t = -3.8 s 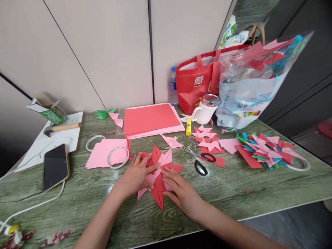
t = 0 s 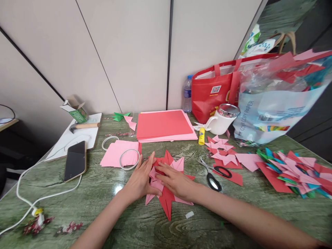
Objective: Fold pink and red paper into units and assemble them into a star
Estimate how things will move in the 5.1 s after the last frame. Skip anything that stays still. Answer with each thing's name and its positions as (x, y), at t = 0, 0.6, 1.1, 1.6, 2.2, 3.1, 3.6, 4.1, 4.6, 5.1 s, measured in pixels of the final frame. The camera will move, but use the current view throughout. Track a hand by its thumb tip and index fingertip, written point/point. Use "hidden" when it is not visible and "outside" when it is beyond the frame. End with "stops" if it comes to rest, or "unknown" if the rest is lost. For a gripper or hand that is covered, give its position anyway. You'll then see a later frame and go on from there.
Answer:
left hand: (160, 198)/(154, 152) (153, 192)/(156, 178) (146, 176)/(150, 175) (151, 180)/(151, 170) (151, 194)/(149, 193) (150, 188)/(153, 183) (149, 188)/(152, 184) (149, 188)/(153, 180) stops

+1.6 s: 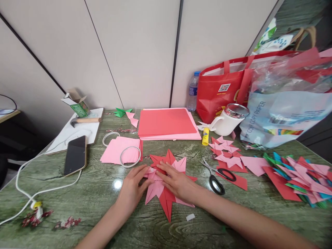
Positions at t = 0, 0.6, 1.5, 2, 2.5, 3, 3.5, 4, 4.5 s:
left hand: (152, 179)/(152, 168) (151, 193)/(149, 192) (151, 188)/(153, 182) (150, 187)/(152, 183) (150, 187)/(154, 179) (150, 187)/(154, 179) (149, 186)/(153, 179) (149, 186)/(154, 180) (150, 186)/(155, 177)
right hand: (162, 182)/(154, 173) (163, 182)/(154, 172) (163, 182)/(155, 172) (163, 182)/(155, 172) (163, 182)/(156, 173) (163, 182)/(156, 172) (164, 181)/(156, 174) (163, 182)/(156, 174) (166, 189)/(157, 174)

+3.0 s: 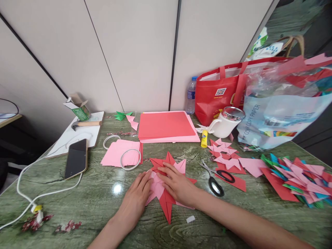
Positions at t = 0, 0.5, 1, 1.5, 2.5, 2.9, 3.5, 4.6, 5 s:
left hand: (150, 190)/(154, 182) (149, 188)/(153, 182) (149, 188)/(154, 183) (150, 189)/(156, 180) (150, 187)/(154, 180) (151, 188)/(155, 180) (150, 188)/(155, 182) (130, 169)/(133, 169) (140, 175)/(143, 178)
right hand: (163, 184)/(156, 175) (164, 184)/(156, 176) (164, 184)/(157, 176) (166, 192)/(157, 177) (175, 183)/(165, 179) (173, 181)/(164, 181) (172, 192)/(164, 181) (169, 194)/(161, 178) (171, 172)/(161, 167)

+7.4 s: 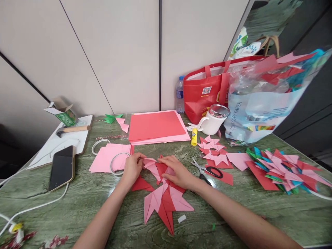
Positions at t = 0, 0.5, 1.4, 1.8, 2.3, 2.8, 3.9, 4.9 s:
folded pink paper unit: (151, 167) (154, 170) (155, 170) (154, 171) (155, 171) (154, 173) (152, 170) (156, 173)
left hand: (143, 160)/(147, 159) (146, 163)/(150, 162) (151, 171)/(154, 163) (148, 165)/(152, 166) (147, 164)/(152, 164) (148, 168)/(152, 167) (146, 169)/(149, 167) (153, 169)/(155, 170)
right hand: (162, 176)/(157, 161) (163, 176)/(157, 159) (163, 176)/(162, 171) (162, 176)/(158, 165) (164, 175)/(158, 164) (163, 176)/(157, 163) (166, 166)/(163, 166) (163, 173)/(158, 174)

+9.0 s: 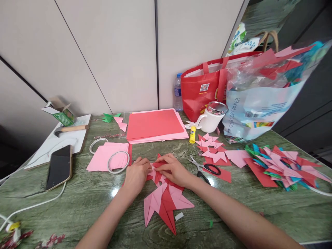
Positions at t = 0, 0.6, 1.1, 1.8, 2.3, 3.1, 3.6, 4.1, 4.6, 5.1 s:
right hand: (159, 172)/(154, 172) (159, 172)/(154, 172) (159, 172)/(154, 172) (159, 172)/(154, 172) (159, 173)/(154, 172) (159, 172)/(154, 172) (159, 172)/(154, 172) (159, 172)/(154, 172) (160, 173)/(154, 173) (151, 170)/(149, 171)

